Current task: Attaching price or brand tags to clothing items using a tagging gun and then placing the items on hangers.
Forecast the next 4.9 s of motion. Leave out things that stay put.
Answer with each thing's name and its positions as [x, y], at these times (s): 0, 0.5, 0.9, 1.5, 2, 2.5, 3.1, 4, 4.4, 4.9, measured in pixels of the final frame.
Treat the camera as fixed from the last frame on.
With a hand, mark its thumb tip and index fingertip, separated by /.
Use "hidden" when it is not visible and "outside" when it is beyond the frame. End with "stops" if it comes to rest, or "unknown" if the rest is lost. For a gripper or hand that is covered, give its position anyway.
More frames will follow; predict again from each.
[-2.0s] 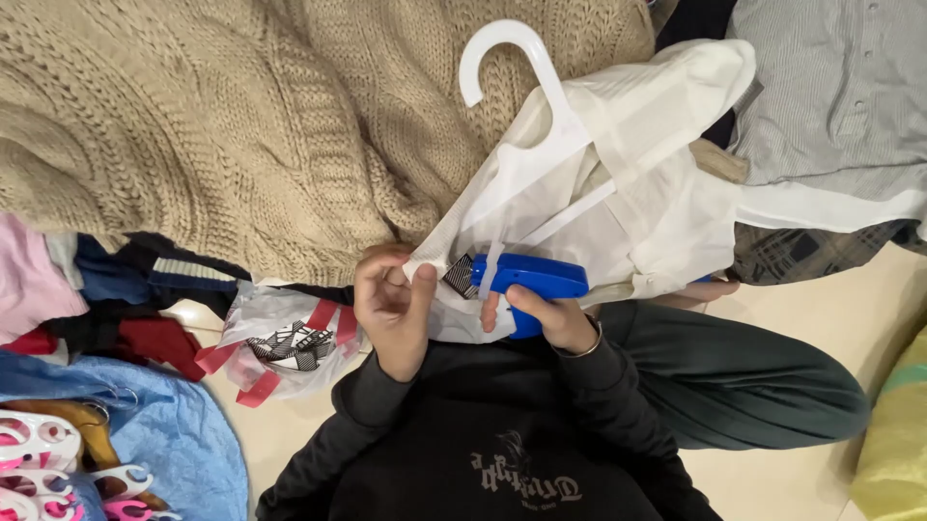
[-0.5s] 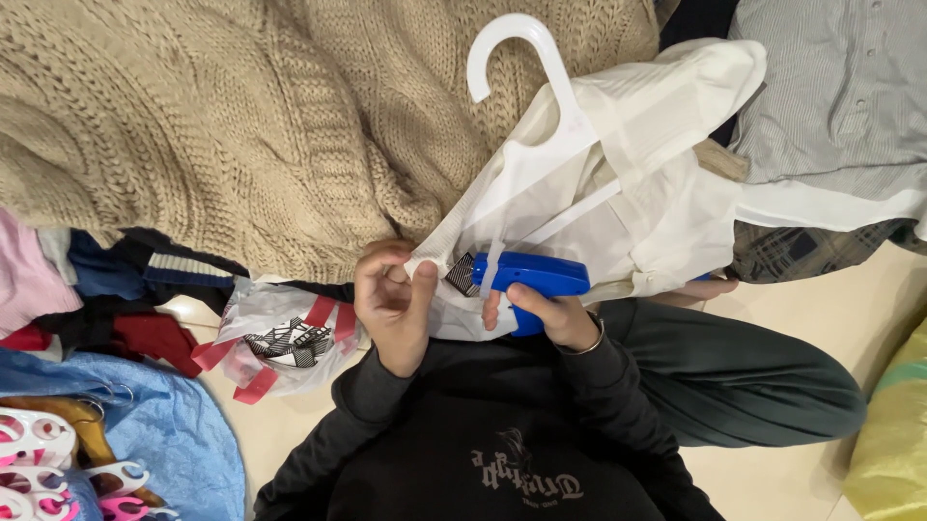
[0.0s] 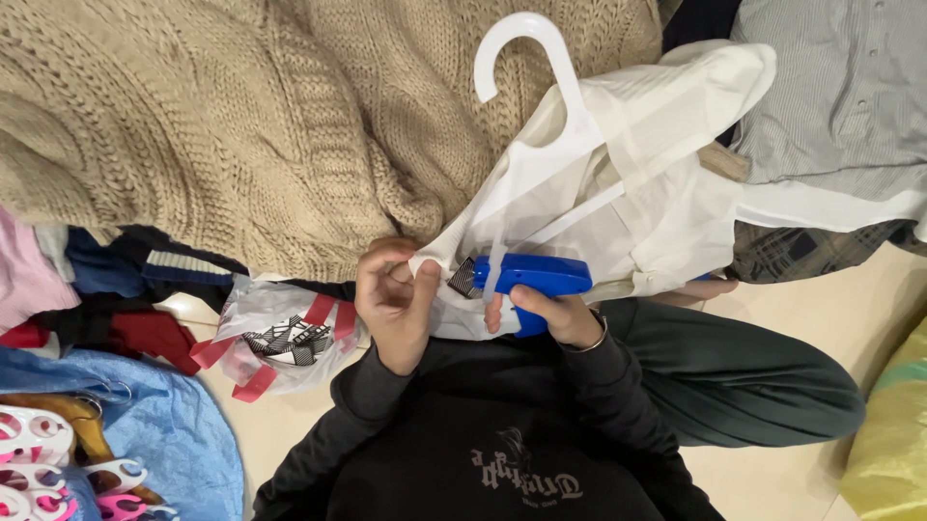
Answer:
blue tagging gun: [537, 282] [538, 275] [531, 269] [524, 267] [518, 269] [532, 275] [538, 270] [625, 250] [715, 208] [609, 138]
white cardigan on white hanger: [616, 194] [619, 195] [624, 195] [625, 201] [621, 202] [619, 202] [617, 194] [611, 192] [588, 214] [573, 234]
black and white patterned tag: [465, 278] [467, 276] [458, 280] hidden hidden [464, 266] [465, 269] [453, 249] [461, 252] [470, 241]
left hand: [431, 258]/[408, 252] [445, 264]/[448, 252] [464, 284]/[459, 257] [449, 263]/[456, 242] [453, 263]/[453, 248] [442, 253]/[446, 249] [446, 263]/[476, 253] [454, 245]/[464, 243] [435, 264]/[431, 220] [453, 262]/[450, 237]
right hand: [505, 291]/[489, 315] [514, 293]/[494, 318] [503, 285]/[486, 298] [478, 274]/[479, 294] [494, 271]/[493, 312] [506, 278]/[506, 323] [509, 268]/[499, 317] [624, 236]/[565, 247] [663, 179]/[694, 174] [599, 138]/[624, 107]

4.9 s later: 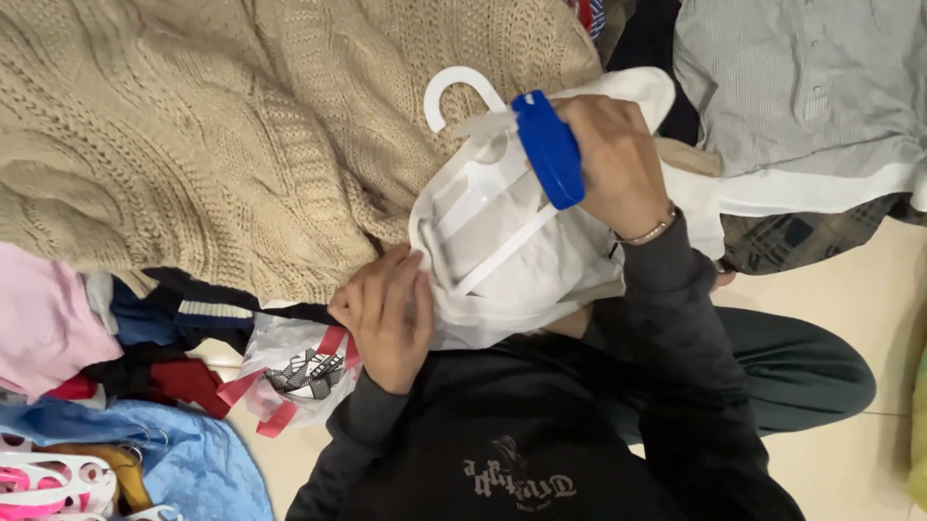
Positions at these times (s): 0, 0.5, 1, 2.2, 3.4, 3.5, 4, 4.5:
blue tagging gun: [549, 149] [573, 122] [603, 94] outside outside outside outside outside
white cardigan on white hanger: [529, 239] [523, 238] [532, 239] [405, 199] [221, 80] [197, 61] [140, 16] [152, 10]
black and white patterned tag: [436, 255] [443, 243] [456, 208] [328, 108] outside outside outside outside
left hand: [424, 276]/[416, 252] [419, 275]/[396, 252] [399, 246]/[351, 213] [424, 316]/[425, 279] [36, 191]/[57, 183] outside outside [83, 22]/outside
right hand: [542, 151]/[555, 121] [561, 143]/[581, 105] [595, 109]/[621, 66] [422, 20]/outside outside outside outside outside

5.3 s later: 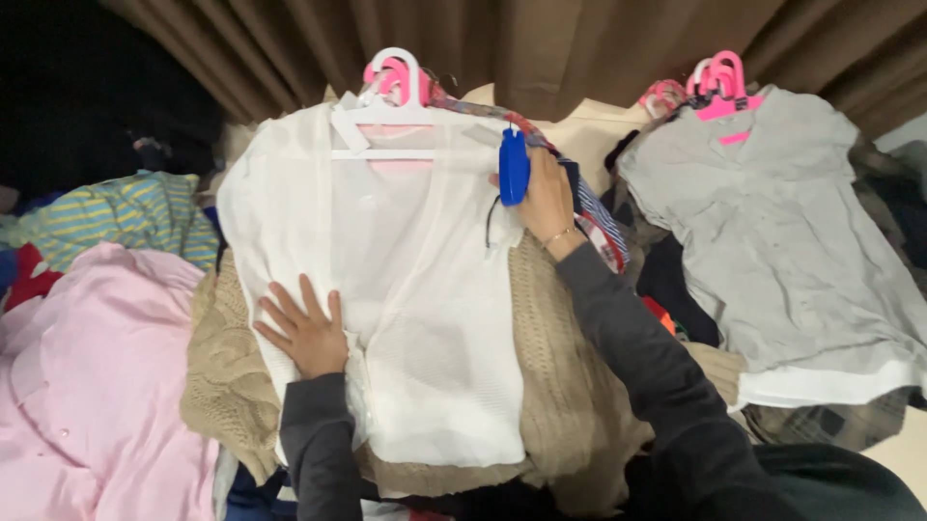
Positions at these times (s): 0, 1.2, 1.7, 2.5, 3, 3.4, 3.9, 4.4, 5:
blue tagging gun: [513, 166] [762, 254] [726, 283] [507, 460] outside outside outside outside outside
white cardigan on white hanger: [394, 287] [394, 390] stops
left hand: [338, 294]/[301, 275] [687, 336]/[665, 297] [697, 418]/[684, 373] outside outside outside outside outside outside
right hand: [487, 176]/[523, 156] [741, 254]/[754, 260] [704, 296]/[706, 289] [494, 497]/[493, 466] outside outside outside outside outside

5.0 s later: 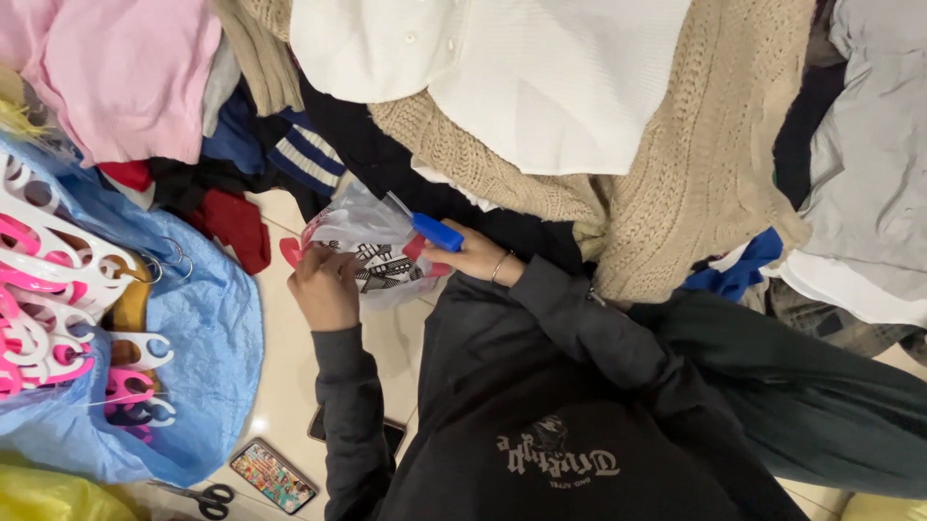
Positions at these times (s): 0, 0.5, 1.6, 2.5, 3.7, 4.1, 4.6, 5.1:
blue tagging gun: [437, 233] [511, 229] [871, 367] [906, 350] outside outside outside outside
black and white patterned tag: hidden [405, 212] [798, 291] hidden hidden hidden hidden hidden
left hand: [359, 263]/[352, 257] [403, 217]/[400, 202] [789, 289]/[815, 268] [849, 301]/[854, 282] outside outside outside outside
right hand: [423, 257]/[428, 245] [493, 224]/[477, 244] [854, 359]/[804, 371] [895, 328]/[871, 303] outside outside outside outside

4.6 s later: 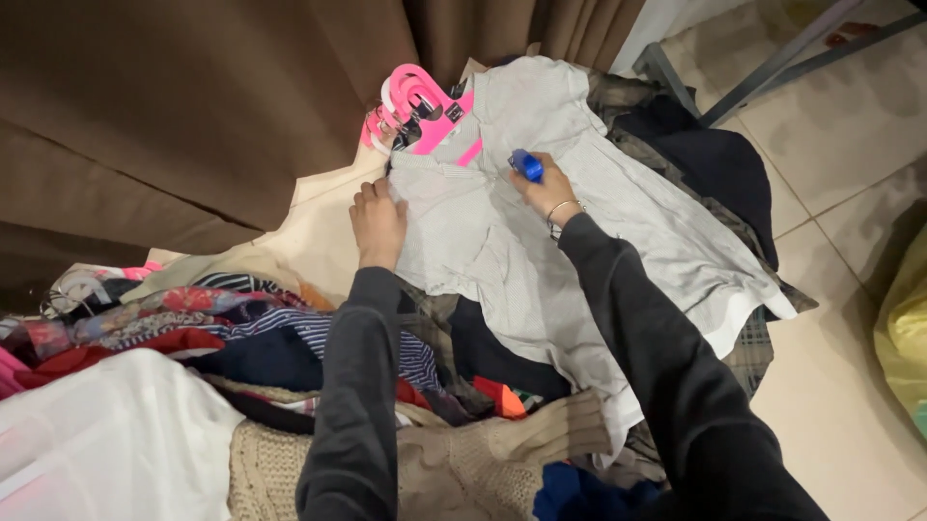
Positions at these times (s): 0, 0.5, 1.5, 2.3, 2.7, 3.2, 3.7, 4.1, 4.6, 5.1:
blue tagging gun: [527, 166] [534, 177] [630, 367] outside outside outside outside outside outside outside
grey striped shirt on pink hanger: [536, 217] [533, 227] [580, 434] outside outside outside outside outside outside outside
black and white patterned tag: hidden hidden [597, 350] outside outside outside outside outside outside outside
left hand: [401, 203]/[384, 185] [410, 208]/[403, 210] [476, 475]/[476, 464] outside outside outside outside outside outside outside
right hand: [506, 174]/[525, 160] [512, 185]/[531, 172] [602, 376]/[614, 338] outside outside outside outside outside outside outside

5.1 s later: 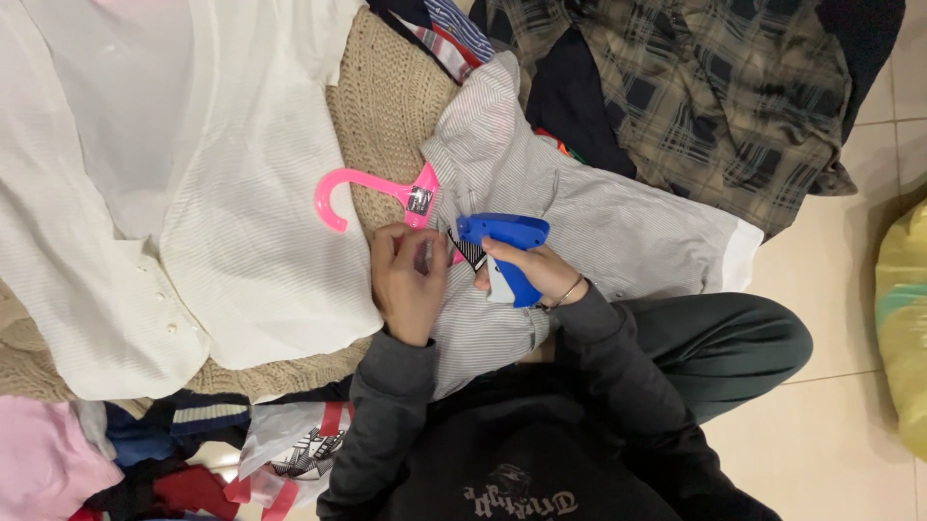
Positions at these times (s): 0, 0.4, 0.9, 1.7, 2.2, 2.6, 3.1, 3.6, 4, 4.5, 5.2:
blue tagging gun: [505, 243] [508, 245] [510, 248] [496, 248] [496, 249] [496, 253] [504, 258] [518, 250] [519, 244] [571, 218] [461, 128]
grey striped shirt on pink hanger: [529, 217] [532, 215] [530, 215] [537, 214] [534, 212] [531, 215] [530, 214] [533, 213] [539, 212] [537, 224] [509, 244]
black and white patterned tag: [469, 253] [460, 253] [462, 252] [457, 267] [453, 277] [457, 284] [446, 268] [454, 270] [465, 276] [479, 253] [470, 244]
left hand: [442, 237]/[437, 241] [443, 244]/[442, 243] [443, 246]/[445, 242] [443, 251]/[446, 241] [447, 251]/[444, 250] [449, 252]/[444, 255] [435, 243]/[437, 257] [444, 245]/[457, 229] [460, 242]/[459, 240] [457, 240]/[458, 223] [412, 342]/[368, 326]
right hand: [485, 242]/[488, 265] [481, 241]/[480, 251] [489, 241]/[481, 249] [467, 247]/[470, 243] [470, 236]/[472, 272] [471, 243]/[480, 282] [482, 246]/[487, 282] [494, 236]/[499, 270] [491, 228]/[494, 263] [544, 198]/[528, 242] [474, 133]/[462, 103]

